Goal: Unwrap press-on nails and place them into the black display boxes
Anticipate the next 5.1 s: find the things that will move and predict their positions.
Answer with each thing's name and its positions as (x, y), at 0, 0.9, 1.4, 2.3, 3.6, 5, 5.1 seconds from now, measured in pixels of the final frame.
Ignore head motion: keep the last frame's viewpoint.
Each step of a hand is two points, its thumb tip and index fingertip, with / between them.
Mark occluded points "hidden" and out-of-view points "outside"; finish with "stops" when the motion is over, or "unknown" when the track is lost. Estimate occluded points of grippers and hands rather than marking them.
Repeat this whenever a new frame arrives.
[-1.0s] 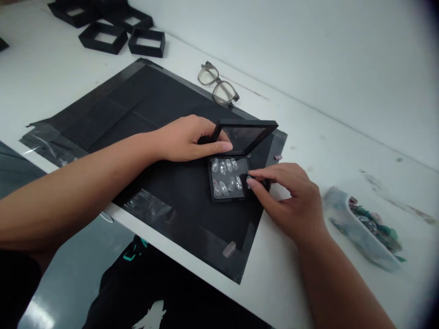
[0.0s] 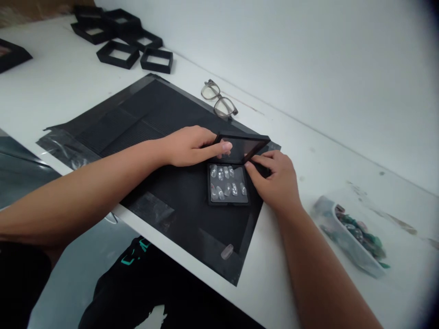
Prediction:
pale pink press-on nail: hidden (270, 176) (260, 181) (252, 196) (238, 175) hidden hidden
right hand: (248, 162)/(246, 158) (266, 176)/(268, 174) (259, 182)/(258, 176) (244, 196)/(256, 175) (240, 192)/(242, 167) (227, 194)/(239, 201) (233, 189)/(239, 193)

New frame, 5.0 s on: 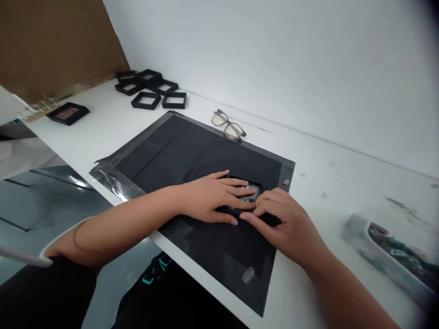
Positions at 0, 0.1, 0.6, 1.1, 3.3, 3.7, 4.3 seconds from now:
black hinged display box: (244, 195) (243, 193) (206, 150) (159, 128) (71, 106) stops
black hinged display box: (146, 101) (146, 101) (146, 101) (146, 101) (149, 102) (174, 115) (321, 190)
left hand: (237, 225)/(259, 209) (238, 217)/(257, 204) (213, 165)/(215, 150) (169, 142)/(163, 133) (159, 111)/(152, 102) unknown
right hand: (244, 214)/(257, 220) (249, 208)/(256, 213) (257, 198)/(256, 199) (255, 201)/(253, 200) (263, 197)/(263, 194) (267, 195)/(264, 177) (368, 213)/(274, 209)

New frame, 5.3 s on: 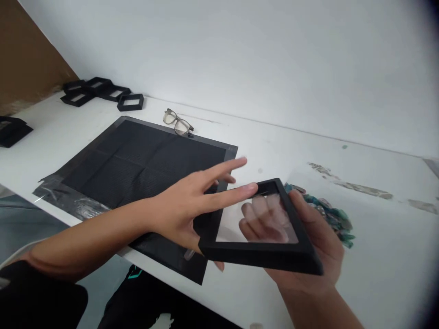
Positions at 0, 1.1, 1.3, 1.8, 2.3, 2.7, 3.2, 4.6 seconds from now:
black hinged display box: (259, 227) (225, 223) (225, 224) (226, 233) (225, 243) (225, 238) (198, 226) (206, 191)
left hand: (215, 265)/(256, 187) (224, 288)/(253, 172) (223, 292)/(255, 181) (227, 292)/(256, 193) (231, 303)/(259, 205) (227, 308)/(256, 191) (189, 280)/(186, 129) (198, 170)/(207, 172)
right hand: (286, 192)/(285, 240) (246, 199)/(240, 225) (243, 216)/(235, 227) (236, 227)/(234, 228) (234, 233)/(227, 237) (248, 233)/(242, 240) (282, 220)/(249, 243) (227, 222)/(225, 234)

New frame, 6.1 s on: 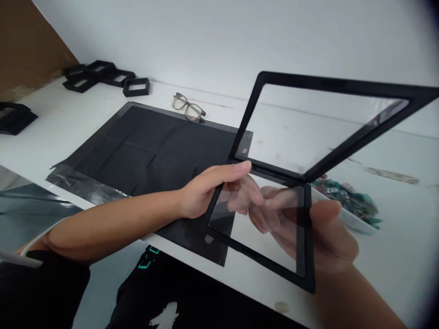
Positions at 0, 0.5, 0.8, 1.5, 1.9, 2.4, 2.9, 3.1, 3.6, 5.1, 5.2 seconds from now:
black hinged display box: (278, 174) (274, 175) (275, 177) (272, 173) (263, 173) (274, 176) (278, 174) (276, 173) (279, 174) (283, 171) (284, 171)
left hand: (253, 161)/(258, 210) (231, 150)/(253, 204) (233, 159)/(237, 202) (248, 152)/(223, 196) (242, 162)/(243, 218) (248, 165)/(257, 204) (241, 168)/(240, 204) (244, 166)/(230, 199) (244, 166)/(223, 196) (251, 165)/(238, 200) (250, 164)/(232, 200)
right hand: (330, 200)/(265, 211) (313, 213)/(255, 214) (318, 221)/(263, 216) (305, 207)/(265, 228) (294, 203)/(254, 208) (326, 209)/(262, 212) (323, 209)/(270, 215) (321, 212)/(275, 218) (329, 213)/(281, 224) (328, 204)/(284, 206) (330, 201)/(286, 206)

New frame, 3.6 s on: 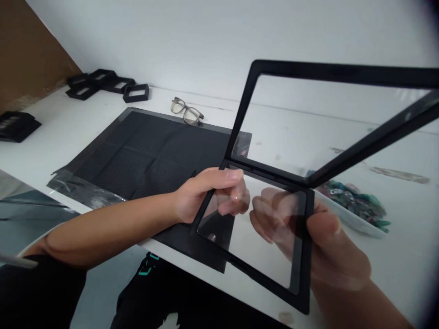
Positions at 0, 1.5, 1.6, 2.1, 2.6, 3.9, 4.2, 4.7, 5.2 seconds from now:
black hinged display box: (273, 176) (277, 173) (278, 174) (278, 166) (241, 169) (218, 146) stops
clear plastic tub of press-on nails: (351, 206) (351, 206) (351, 206) (351, 206) (351, 206) (321, 198) (299, 199) (333, 197) hidden
left hand: (240, 168)/(221, 199) (247, 167)/(236, 204) (245, 167)/(229, 203) (252, 163)/(218, 192) (234, 169)/(215, 161) (255, 245)/(244, 221) (251, 245)/(254, 218) (259, 250)/(274, 219) (260, 236)/(270, 214)
right hand: (330, 217)/(280, 229) (329, 207)/(282, 210) (331, 204)/(284, 210) (318, 175)/(288, 215) (245, 178)/(262, 203) (282, 187)/(284, 190) (272, 201)/(263, 199) (278, 196)/(276, 205) (307, 177)/(310, 192)

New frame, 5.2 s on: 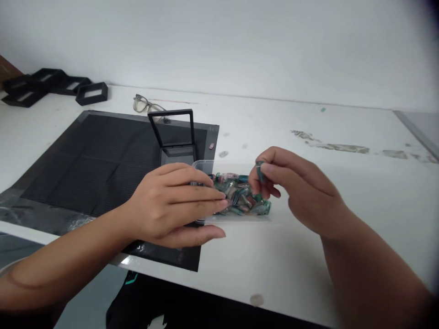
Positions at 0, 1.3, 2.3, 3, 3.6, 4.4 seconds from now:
dark green press-on nail: (260, 171) (277, 195) (289, 193) (291, 190) (291, 190) hidden
left hand: (220, 231)/(227, 207) (218, 208)/(217, 213) (225, 222)/(213, 215) (223, 224)/(220, 216) (223, 224)/(221, 217) (219, 210)/(230, 199)
right hand: (259, 165)/(263, 179) (276, 181)/(278, 202) (293, 198)/(289, 203) (300, 201)/(299, 190) (290, 190)/(299, 177) (258, 180)/(252, 192)

